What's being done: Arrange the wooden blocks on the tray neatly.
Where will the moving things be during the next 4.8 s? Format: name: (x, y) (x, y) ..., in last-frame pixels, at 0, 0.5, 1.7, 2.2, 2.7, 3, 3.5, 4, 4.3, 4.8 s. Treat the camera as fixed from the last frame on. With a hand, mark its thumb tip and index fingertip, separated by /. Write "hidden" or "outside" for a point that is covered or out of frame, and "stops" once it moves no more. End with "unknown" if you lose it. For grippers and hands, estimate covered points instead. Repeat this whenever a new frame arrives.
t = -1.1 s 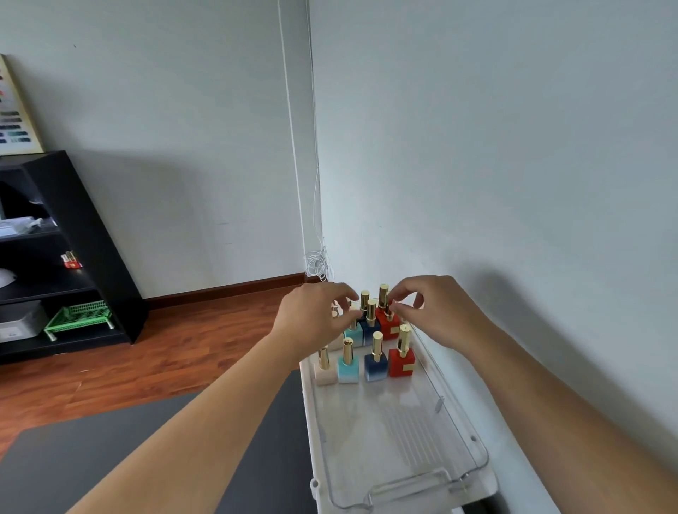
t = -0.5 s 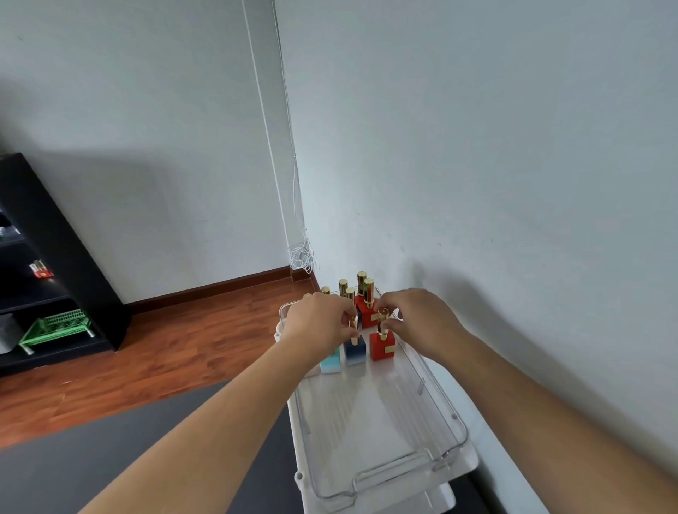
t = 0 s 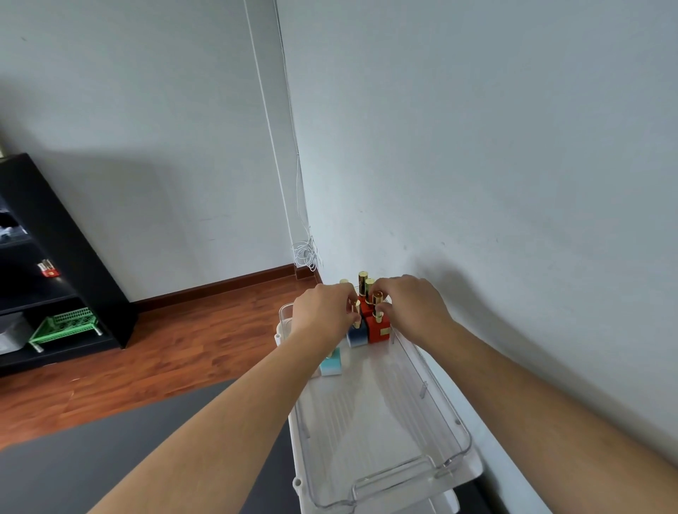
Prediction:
turquoise nail polish bottle: (331, 365) (331, 365) (337, 342) (338, 334) stops
beige nail polish bottle: (308, 368) (308, 368) (312, 350) (316, 343) (317, 341) (318, 338) stops
left hand: (357, 309)/(353, 295) (347, 300)/(340, 282) (313, 328)/(310, 321) (317, 321)/(311, 314) (319, 320)/(313, 305) (323, 332)/(312, 325) (319, 333)/(304, 329) (321, 330)/(302, 318) (325, 330)/(304, 322) (327, 332)/(300, 326)
right hand: (376, 298)/(369, 286) (373, 290)/(370, 276) (332, 322)/(324, 312) (333, 314)/(324, 303) (340, 307)/(337, 293) (383, 318)/(385, 306) (377, 322)/(382, 309) (376, 315)/(379, 308) (365, 329)/(365, 313) (361, 327)/(362, 308)

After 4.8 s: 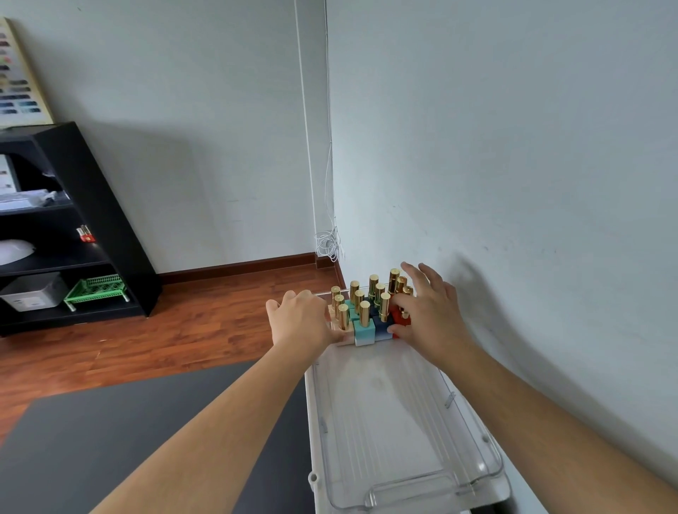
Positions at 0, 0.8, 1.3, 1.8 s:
right hand: (387, 326)/(391, 307) (397, 324)/(410, 294) stops

